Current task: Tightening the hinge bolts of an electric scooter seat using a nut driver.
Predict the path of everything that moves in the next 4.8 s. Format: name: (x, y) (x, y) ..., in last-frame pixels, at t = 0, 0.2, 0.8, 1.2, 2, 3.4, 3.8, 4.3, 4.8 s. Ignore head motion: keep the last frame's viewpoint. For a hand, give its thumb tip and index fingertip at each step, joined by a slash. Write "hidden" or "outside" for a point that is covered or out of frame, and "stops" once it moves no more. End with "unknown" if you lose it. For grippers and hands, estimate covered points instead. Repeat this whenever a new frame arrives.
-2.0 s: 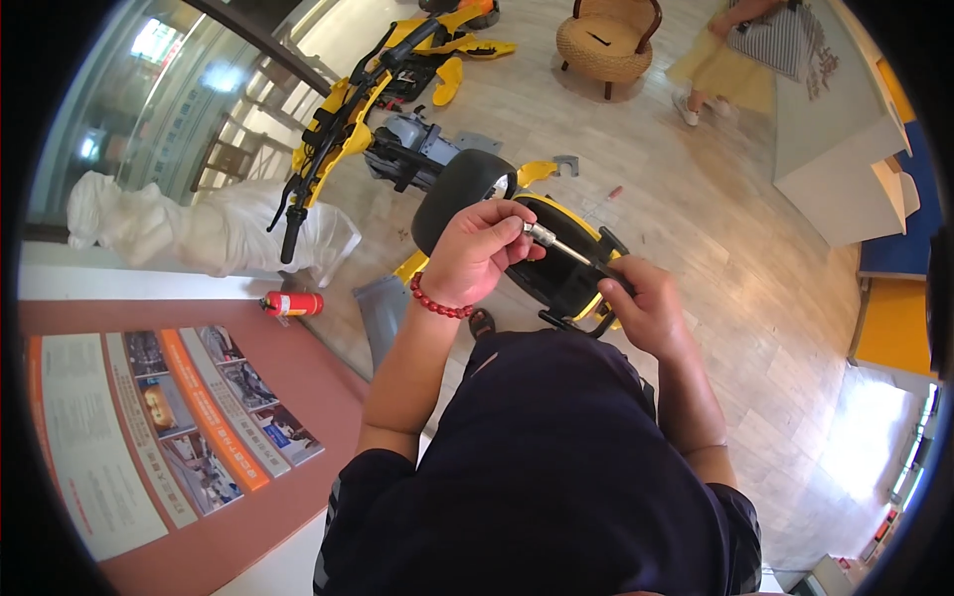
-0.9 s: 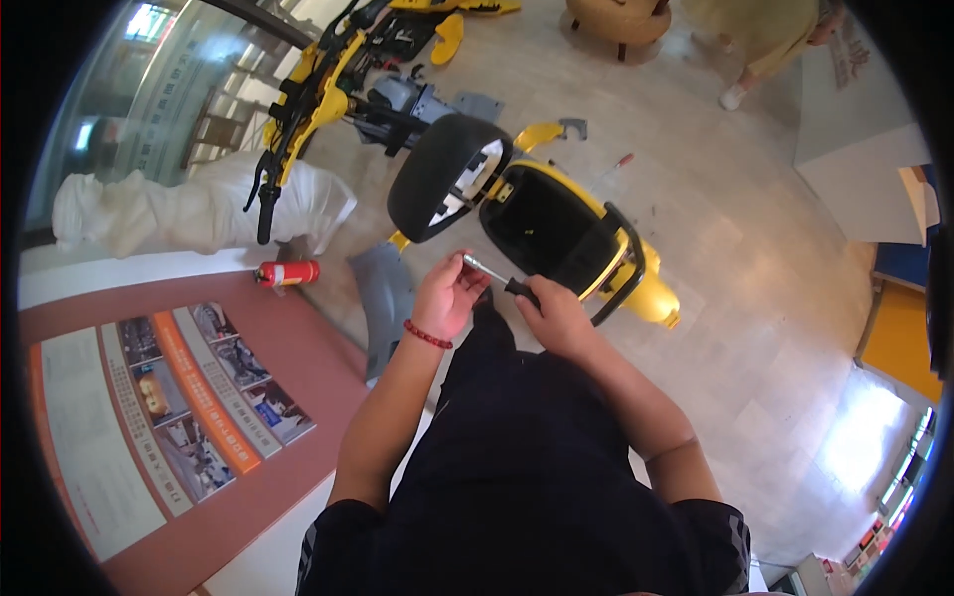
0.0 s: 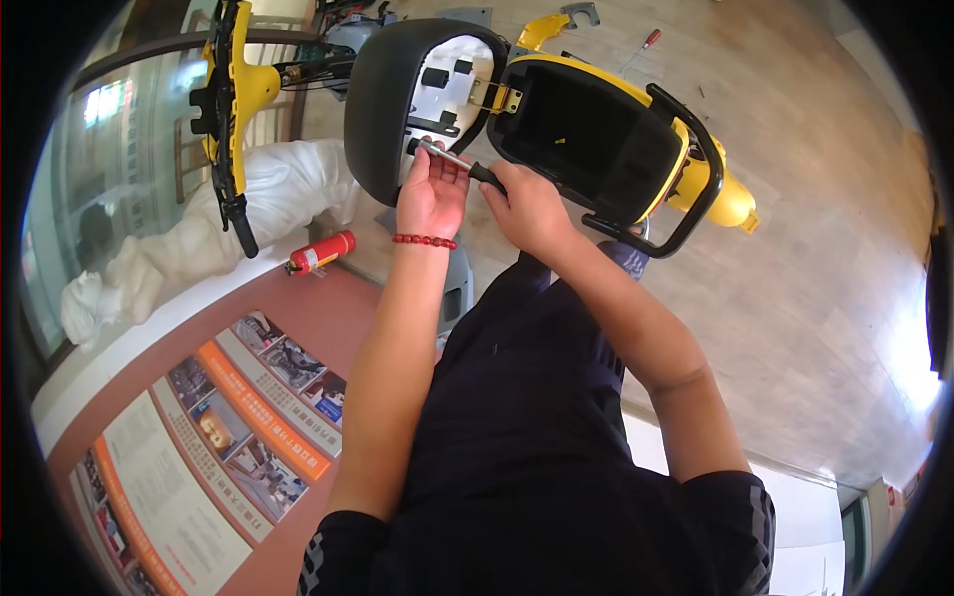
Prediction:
left hand: (416, 149)/(429, 145) (410, 147)/(424, 142) (410, 146)/(426, 142) (435, 144)/(440, 141) stops
right hand: (486, 189)/(500, 183) (479, 182)/(492, 173) (479, 165)/(476, 178) (482, 168)/(483, 155) (488, 153)/(477, 170) (487, 157)/(476, 175) (489, 154)/(472, 172) (490, 159)/(479, 175) (492, 151)/(493, 148)

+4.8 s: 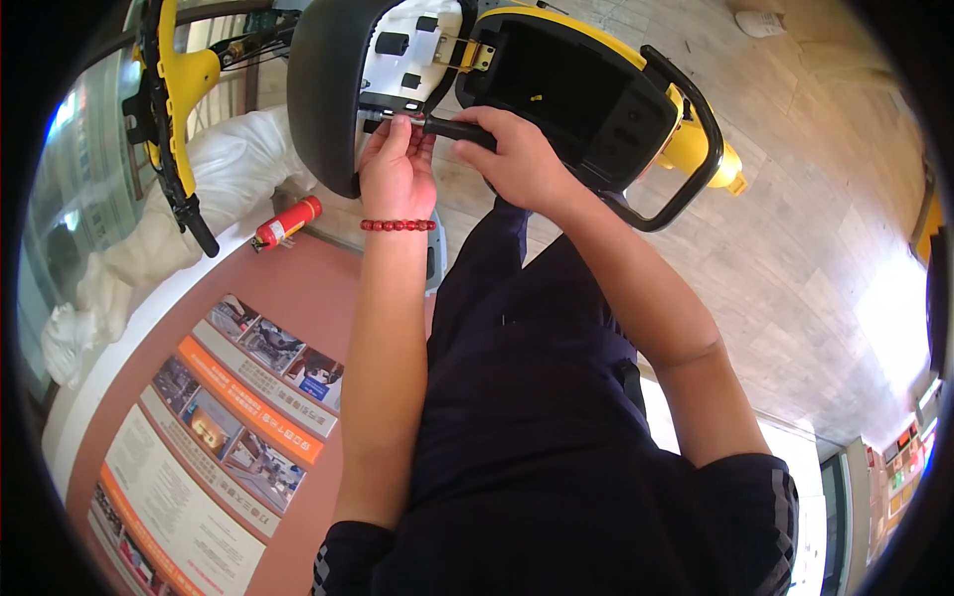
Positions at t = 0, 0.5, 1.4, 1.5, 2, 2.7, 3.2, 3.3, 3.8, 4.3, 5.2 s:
right hand: (464, 126)/(464, 119) (453, 139)/(457, 127) (447, 135)/(452, 133) (451, 130)/(439, 159) (439, 138)/(450, 152) (427, 141)/(441, 158) (435, 131)/(442, 135) (435, 134)/(435, 149) (443, 132)/(443, 142) (442, 142)/(454, 124) (427, 143)/(443, 138)

